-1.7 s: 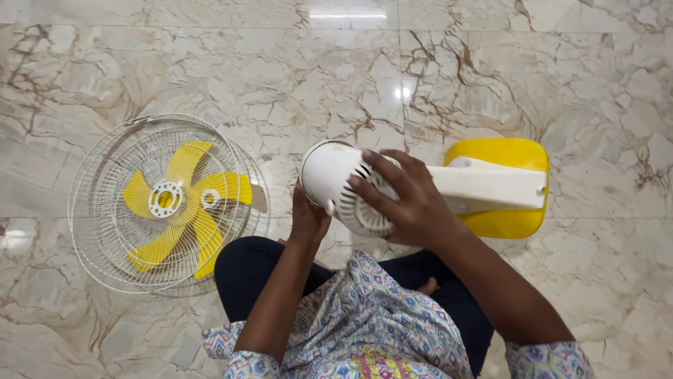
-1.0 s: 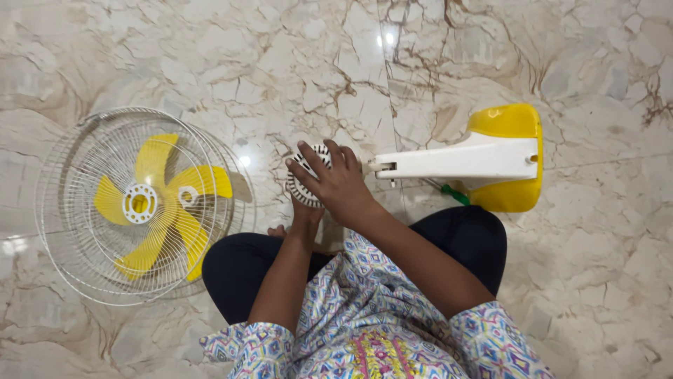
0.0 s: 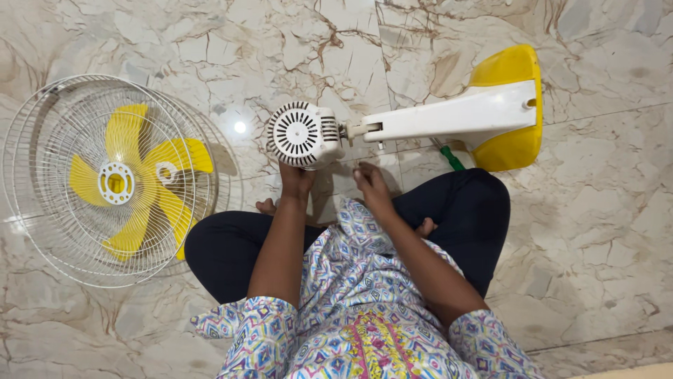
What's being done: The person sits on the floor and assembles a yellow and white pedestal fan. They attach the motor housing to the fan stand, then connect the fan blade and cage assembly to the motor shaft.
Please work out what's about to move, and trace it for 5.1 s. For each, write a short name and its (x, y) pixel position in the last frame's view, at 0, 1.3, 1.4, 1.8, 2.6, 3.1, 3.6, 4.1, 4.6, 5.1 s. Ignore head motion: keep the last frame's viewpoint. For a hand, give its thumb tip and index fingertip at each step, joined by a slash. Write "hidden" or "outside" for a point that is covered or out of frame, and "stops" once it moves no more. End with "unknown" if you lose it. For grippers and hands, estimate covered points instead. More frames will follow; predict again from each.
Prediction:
white vented motor housing: (303, 136) (312, 123) (313, 120) (317, 117) (317, 116) (321, 114) (323, 112) (322, 110) (330, 124) (340, 140)
yellow and white fan stand with motor: (463, 116) (480, 94) (479, 95) (477, 98) (467, 102) (469, 102) (470, 101) (471, 98) (479, 94) (486, 89)
left hand: (285, 139)/(297, 128) (283, 137)/(299, 127) (287, 137)/(301, 127) (325, 145)/(311, 134) (321, 135)/(322, 138) (322, 132)/(324, 145) (323, 134)/(317, 148) (318, 133)/(305, 144) (313, 132)/(308, 136) (312, 133)/(307, 139)
right hand: (356, 172)/(359, 162) (356, 143)/(349, 147) (358, 141)/(349, 147) (357, 140)/(349, 149) (357, 144)/(348, 156) (361, 142)/(356, 146) (360, 142)/(352, 141) (362, 142)/(353, 142) (359, 145)/(355, 148) (363, 143)/(363, 143)

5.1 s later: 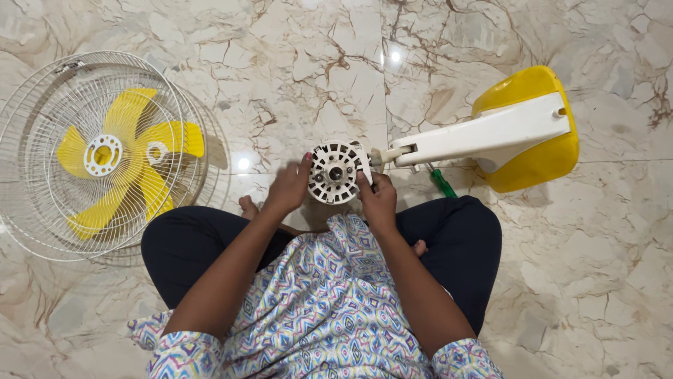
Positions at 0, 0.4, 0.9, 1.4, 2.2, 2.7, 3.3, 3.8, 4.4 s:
white vented motor housing: (336, 168) (332, 170) (330, 172) (328, 170) (329, 176) stops
yellow and white fan stand with motor: (487, 133) (481, 134) (478, 138) (475, 134) (477, 124) (459, 94) stops
left hand: (308, 156)/(303, 164) (328, 150)/(331, 143) (321, 142)/(328, 142) (320, 142)/(326, 140) (330, 145)/(330, 139) (328, 158)/(333, 151) (324, 150)/(326, 144) (324, 147)/(329, 142) (329, 144)/(337, 139)
right hand: (359, 174)/(359, 175) (349, 184)/(352, 176) (349, 186)/(351, 176) (362, 186)/(364, 176) (354, 187)/(365, 160) (357, 185)/(359, 160) (364, 177)/(358, 168) (341, 197)/(353, 168) (344, 194)/(356, 166)

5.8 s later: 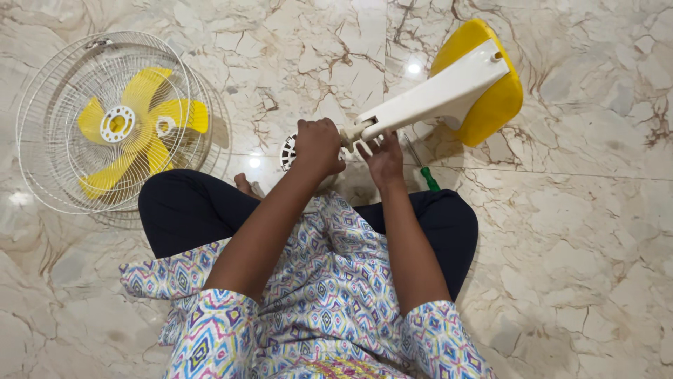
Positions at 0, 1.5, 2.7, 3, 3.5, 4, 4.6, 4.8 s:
white vented motor housing: (313, 164) (318, 131) (314, 128) (314, 129) (313, 127) stops
yellow and white fan stand with motor: (442, 92) (457, 89) (443, 84) (442, 87) stops
left hand: (336, 164)/(323, 130) (315, 161)/(302, 102) (327, 148)/(300, 102) (330, 150)/(306, 104) (330, 150)/(306, 106) (327, 148)/(304, 107) (330, 146)/(298, 100) (329, 147)/(300, 100)
right hand: (389, 135)/(383, 123) (319, 162)/(345, 133) (322, 152)/(336, 130) (320, 154)/(335, 130) (316, 155)/(332, 130) (343, 138)/(336, 139) (343, 142)/(339, 146) (343, 142)/(339, 145)

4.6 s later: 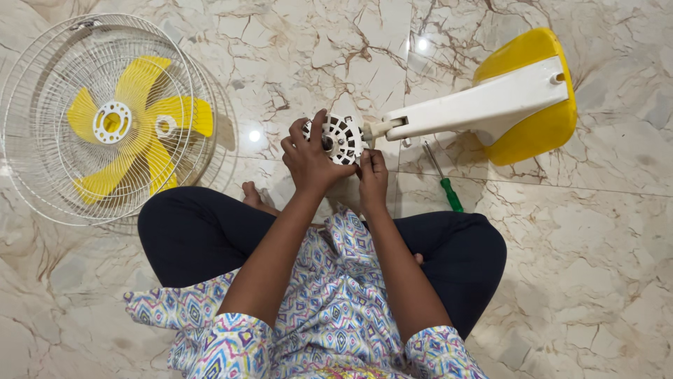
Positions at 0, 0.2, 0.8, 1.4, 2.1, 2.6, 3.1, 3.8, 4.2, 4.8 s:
white vented motor housing: (336, 135) (337, 133) (339, 138) (333, 154) (332, 150) (333, 156) (335, 163) (336, 163) (336, 161) (347, 171)
yellow and white fan stand with motor: (485, 101) (484, 98) (486, 98) (489, 106) (491, 122) (492, 111) (489, 104) (493, 128) (494, 122) (439, 40)
left hand: (356, 163)/(323, 113) (354, 164)/(325, 112) (359, 167)/(328, 116) (348, 123)/(347, 125) (347, 119)/(349, 122) (349, 124)/(358, 128) (349, 130)/(351, 134) (349, 133)/(354, 134) (348, 131)/(349, 133) (336, 136)/(342, 128)
right hand: (367, 152)/(361, 155) (367, 152)/(361, 154) (360, 159)/(362, 151) (360, 165)/(363, 156) (350, 166)/(356, 156) (320, 194)/(362, 157) (327, 185)/(366, 154) (328, 184)/(363, 156) (325, 193)/(365, 157) (384, 155)/(370, 150)

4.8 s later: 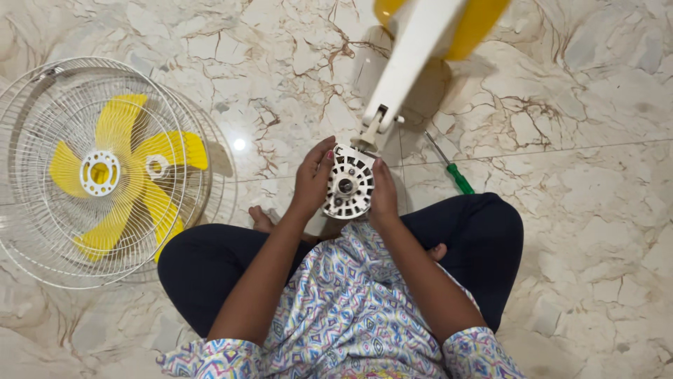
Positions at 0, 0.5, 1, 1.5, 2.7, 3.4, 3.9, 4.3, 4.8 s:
white vented motor housing: (348, 184) (361, 183) (372, 170) (375, 173) (375, 175) (377, 174) (378, 174) (377, 181) (376, 175)
yellow and white fan stand with motor: (416, 37) (351, 37) (269, 37) (273, 46) (262, 59) (263, 57) (260, 60) (275, 50) (267, 52)
left hand: (330, 154)/(335, 143) (343, 177)/(333, 155) (343, 179)/(337, 159) (349, 169)/(347, 156) (351, 172)/(350, 161) (350, 169)/(351, 152) (353, 169)/(356, 155) stops
right hand: (381, 161)/(366, 157) (375, 143)/(365, 148) (363, 125)/(358, 134) (357, 192)/(365, 137) (360, 197)/(365, 147) (356, 188)/(357, 152) (358, 188)/(354, 150) (353, 190)/(356, 155) (366, 201)/(334, 164)

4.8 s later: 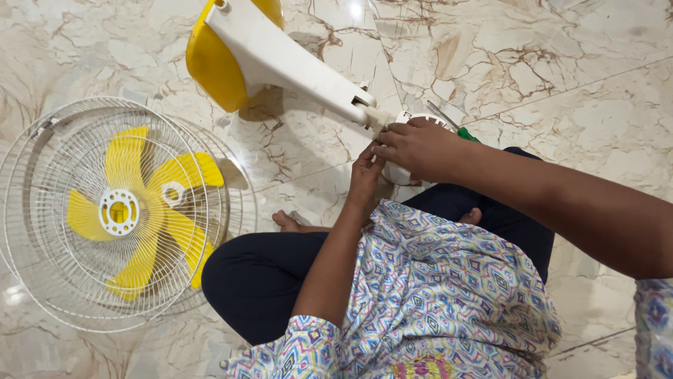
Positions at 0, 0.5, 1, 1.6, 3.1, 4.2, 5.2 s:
left hand: (383, 156)/(384, 142) (376, 151)/(383, 136) (384, 155)/(385, 142) (375, 153)/(383, 141) (377, 159)/(378, 149) (404, 177)/(381, 148) (395, 164)/(380, 148)
right hand: (412, 178)/(373, 150) (417, 179)/(380, 142) (412, 185)/(382, 152) (412, 185)/(385, 143) (428, 113)/(411, 129) (412, 108)/(427, 138) (407, 108)/(408, 128)

